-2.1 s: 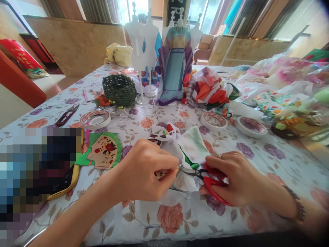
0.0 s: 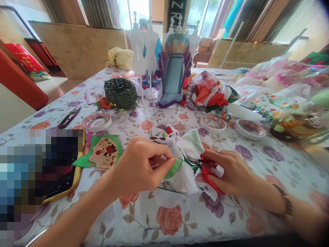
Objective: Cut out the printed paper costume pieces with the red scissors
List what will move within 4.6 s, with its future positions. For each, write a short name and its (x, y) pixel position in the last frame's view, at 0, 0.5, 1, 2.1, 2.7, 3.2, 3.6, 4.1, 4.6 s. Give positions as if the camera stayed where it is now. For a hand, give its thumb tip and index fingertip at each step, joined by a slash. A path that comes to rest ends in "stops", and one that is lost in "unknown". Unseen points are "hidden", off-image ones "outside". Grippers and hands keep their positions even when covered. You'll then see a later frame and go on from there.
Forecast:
red-handled scissors: (206, 167) (218, 166) (215, 170) (240, 166) (246, 169) (244, 167) (243, 166) (226, 163) (220, 169)
green-edged floral costume cutout: (172, 169) (165, 159) (170, 163) (190, 172) (194, 178) (193, 177) (191, 177) (191, 186) (94, 156)
left hand: (172, 159)/(169, 169) (174, 140)/(165, 159) (171, 141)/(173, 151) (189, 159)/(174, 167) (186, 159)/(184, 155) (185, 154)/(183, 158) (182, 151)/(183, 156) (185, 158)/(183, 162) (100, 116)/(101, 121)
right hand: (199, 169)/(206, 168) (206, 175)/(207, 179) (200, 184)/(203, 184) (200, 174)/(216, 174) (203, 169)/(220, 172) (201, 172)/(218, 174) (201, 170)/(218, 174) (200, 181)/(211, 175) (199, 188)/(209, 183)

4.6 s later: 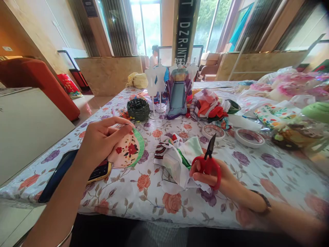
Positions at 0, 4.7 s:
red-handled scissors: (207, 163) (236, 123)
white sheet printed with costume pieces: (178, 156) (181, 143)
left hand: (133, 127)/(132, 130) (175, 143)/(175, 148)
right hand: (192, 175)/(201, 174) (228, 119)/(225, 120)

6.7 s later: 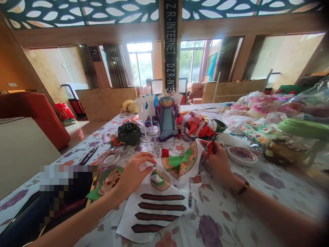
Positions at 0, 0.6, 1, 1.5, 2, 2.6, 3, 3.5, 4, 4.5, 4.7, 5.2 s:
red-handled scissors: hidden (197, 162) (191, 163) (193, 151) (197, 145) (193, 148) (196, 148) (193, 149) (192, 155) (188, 167) (187, 170) (198, 165)
white sheet printed with costume pieces: (164, 187) (169, 185) (171, 174) (171, 180) (171, 170) (171, 171) (178, 172) (176, 173) (179, 174) (172, 170) (166, 172) (165, 177)
left hand: (154, 166)/(156, 165) (167, 171)/(167, 175) (160, 154)/(159, 157) (154, 172)/(153, 177) (157, 160)/(156, 162) (160, 156)/(159, 154) (179, 174)/(179, 159) (178, 162)/(177, 156) (181, 164)/(181, 165) (160, 153)/(159, 155) (156, 153)/(155, 155) (158, 159)/(157, 163)

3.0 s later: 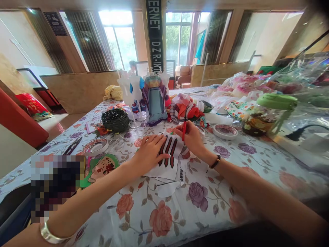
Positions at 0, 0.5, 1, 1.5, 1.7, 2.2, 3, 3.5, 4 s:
red-handled scissors: (184, 128) (181, 130) (180, 135) (177, 146) (175, 148) (186, 141) (179, 148) (177, 151) (187, 151)
white sheet printed with costume pieces: (168, 152) (166, 154) (169, 154) (161, 151) (156, 153) (155, 157) (163, 160) stops
left hand: (169, 154)/(169, 140) (167, 144)/(166, 139) (170, 145)/(170, 146) (149, 136)/(148, 138) (144, 135)/(143, 138) (146, 141)/(146, 146) (163, 159)/(167, 152) (163, 160)/(166, 159) (157, 154)/(160, 159)
right hand: (175, 129)/(180, 129) (173, 134)/(178, 132) (176, 140)/(181, 137) (165, 155)/(174, 149) (163, 163)/(174, 155) (170, 149)/(180, 149) (166, 158)/(176, 156) (165, 164)/(175, 159) (180, 160)/(192, 159)

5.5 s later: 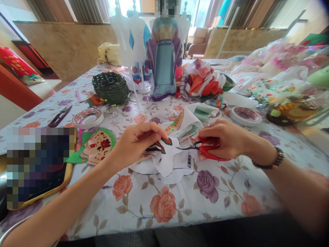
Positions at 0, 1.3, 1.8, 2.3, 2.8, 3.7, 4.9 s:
red-handled scissors: (204, 147) (197, 165) (196, 175) (195, 176) (195, 174) (194, 176) (193, 178)
white sheet printed with costume pieces: (171, 143) (168, 133) (166, 135) (166, 136) (165, 136) (164, 135) hidden
left hand: (163, 134)/(166, 141) (155, 151)/(162, 155) (147, 158)/(155, 164) (149, 158)/(157, 165) (150, 146)/(155, 155) (154, 148)/(155, 161) unknown
right hand: (199, 151)/(215, 146) (193, 170)/(205, 185) (189, 183)/(203, 192) (187, 179)/(207, 198) (191, 180)/(206, 200) (190, 181)/(203, 203) (197, 190)/(198, 205)

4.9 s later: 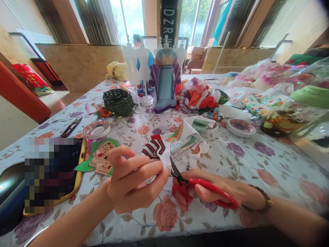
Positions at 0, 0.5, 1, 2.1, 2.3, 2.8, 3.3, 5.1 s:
red-handled scissors: (192, 185) (193, 184) (194, 184) (191, 183) (192, 183) (197, 179) (203, 175) (197, 180)
white sheet printed with costume pieces: hidden hidden (166, 146) (168, 145) (168, 145) (167, 150) (171, 153) (171, 154)

